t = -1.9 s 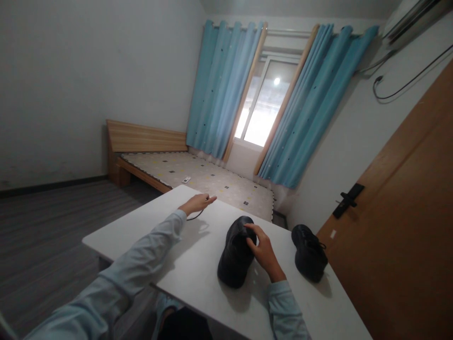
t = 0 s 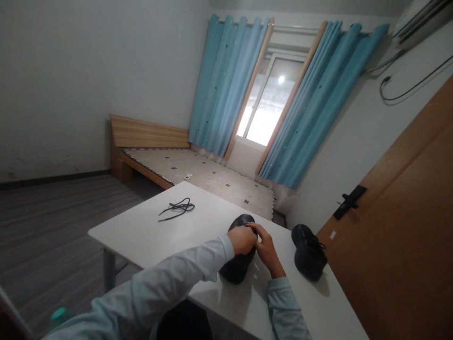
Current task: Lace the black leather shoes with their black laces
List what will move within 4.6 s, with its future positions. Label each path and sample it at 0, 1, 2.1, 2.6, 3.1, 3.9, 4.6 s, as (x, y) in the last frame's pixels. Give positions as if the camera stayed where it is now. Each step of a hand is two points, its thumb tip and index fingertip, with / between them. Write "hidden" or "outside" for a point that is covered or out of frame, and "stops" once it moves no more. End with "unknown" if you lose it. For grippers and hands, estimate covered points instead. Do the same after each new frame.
gray insole: hidden hidden hidden hidden (254, 231) (251, 227) (240, 244)
right hand: (252, 236)/(247, 226) (251, 234)/(247, 226) (256, 231)/(250, 226) (251, 237)/(246, 230) (248, 237)/(247, 228) (263, 233)/(264, 230) (262, 228)/(260, 225)

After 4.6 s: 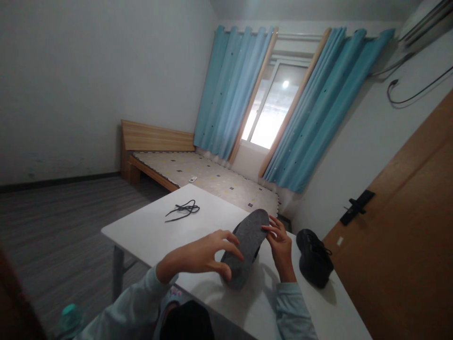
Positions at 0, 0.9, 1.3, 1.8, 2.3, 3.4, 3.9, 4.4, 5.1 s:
black leather shoe: (241, 257) (241, 255) (242, 256) (244, 255) (244, 255) (244, 251) (233, 233) (196, 207) (185, 204)
gray insole: (244, 245) (222, 231) (196, 217) (182, 213) (181, 211) (183, 215) (183, 215) hidden hidden
left hand: (234, 273)/(243, 259) (222, 213)/(228, 209) (196, 201)/(202, 199) (179, 202)/(187, 200) (179, 201)/(186, 200) (242, 278)/(246, 260) (229, 250)/(236, 237) (193, 221)/(201, 214) (188, 215)/(194, 208)
right hand: (265, 231)/(263, 227) (255, 236)/(258, 221) (254, 237)/(254, 226) (256, 237)/(255, 227) (256, 237)/(254, 228) (257, 234)/(254, 228) (266, 230)/(263, 229) (265, 232)/(261, 232) (263, 232)/(260, 232)

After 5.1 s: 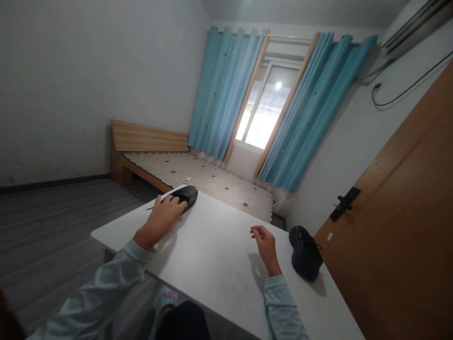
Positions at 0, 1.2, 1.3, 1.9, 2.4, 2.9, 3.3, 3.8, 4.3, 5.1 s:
black leather shoe: (305, 253) (304, 247) (304, 247) (294, 242) (256, 237) (236, 242) (235, 245) stops
black shoelace: (316, 246) (316, 246) (316, 246) (316, 246) (316, 246) (316, 246) (247, 230) (244, 229) (243, 229) (249, 229)
left hand: (181, 215)/(186, 207) (233, 240)/(238, 243) (232, 240)/(237, 242) (233, 239)/(238, 241) (233, 228)/(235, 228) (238, 227)/(239, 220) stops
right hand: (254, 229)/(251, 230) (306, 250)/(306, 248) (306, 251)/(304, 250) (294, 234)/(296, 234) (251, 230)/(251, 233) (231, 242)/(227, 243) (253, 229)/(249, 229) (245, 229)/(245, 233) (246, 227)/(245, 233) (263, 222)/(260, 226)

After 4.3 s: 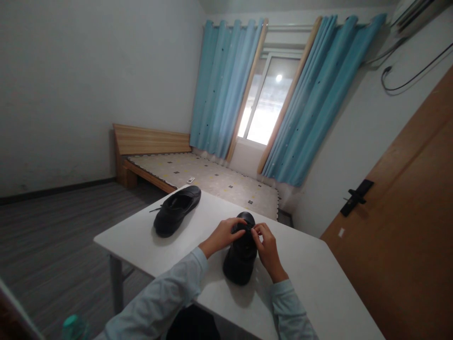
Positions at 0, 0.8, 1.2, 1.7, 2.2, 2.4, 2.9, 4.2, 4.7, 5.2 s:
black shoelace: (251, 230) (257, 231) (257, 230) (261, 230) (258, 238) (255, 237) (238, 220) (249, 230) stops
left hand: (243, 232)/(247, 224) (242, 232)/(246, 223) (242, 232)/(245, 224) (242, 232)/(245, 225) (243, 233)/(246, 229) (243, 233)/(243, 230) (228, 208)/(228, 213) (247, 238)/(248, 229) (243, 237)/(247, 229) (245, 234)/(246, 229)
right hand: (254, 229)/(253, 235) (272, 223)/(269, 228) (283, 222)/(277, 225) (291, 224)/(289, 228) (272, 223)/(274, 226) (258, 231)/(258, 229) (252, 238)/(247, 230) stops

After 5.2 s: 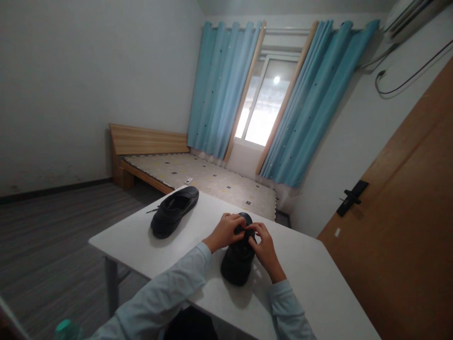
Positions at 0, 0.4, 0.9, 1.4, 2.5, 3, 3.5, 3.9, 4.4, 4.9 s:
black shoelace: (247, 230) (247, 229) (246, 228) (247, 229) (249, 230) (258, 234) (262, 235) (257, 250) (255, 240) (250, 232)
left hand: (244, 234)/(245, 229) (243, 232)/(246, 228) (243, 232)/(243, 229) (243, 233)/(243, 230) (241, 232)/(243, 229) (241, 233)/(244, 229) (234, 217)/(236, 217) (239, 215)/(241, 222) (241, 226)/(247, 225) (243, 230)/(248, 225)
right hand: (251, 237)/(246, 230) (250, 234)/(246, 229) (249, 232)/(245, 230) (249, 232)/(247, 232) (252, 232)/(252, 231) (269, 227)/(266, 228) (272, 230)/(280, 228) (284, 227)/(289, 229) (253, 228)/(255, 230) (250, 230)/(251, 231)

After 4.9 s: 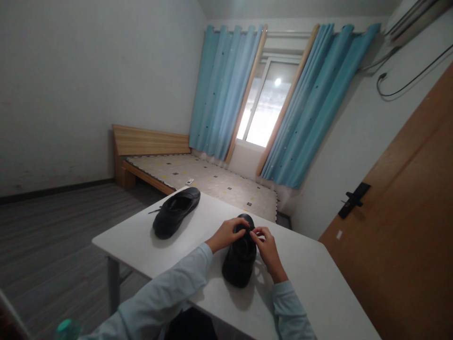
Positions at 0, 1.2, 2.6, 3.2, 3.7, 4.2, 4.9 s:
black shoelace: (251, 234) (256, 240) (257, 234) (255, 235) (260, 232) (264, 257) (246, 234)
right hand: (251, 232)/(252, 233) (254, 230)/(259, 227) (261, 233)/(261, 232) (255, 235)/(256, 235) (268, 235)/(268, 229) (258, 235)/(258, 223) (249, 242)/(250, 224)

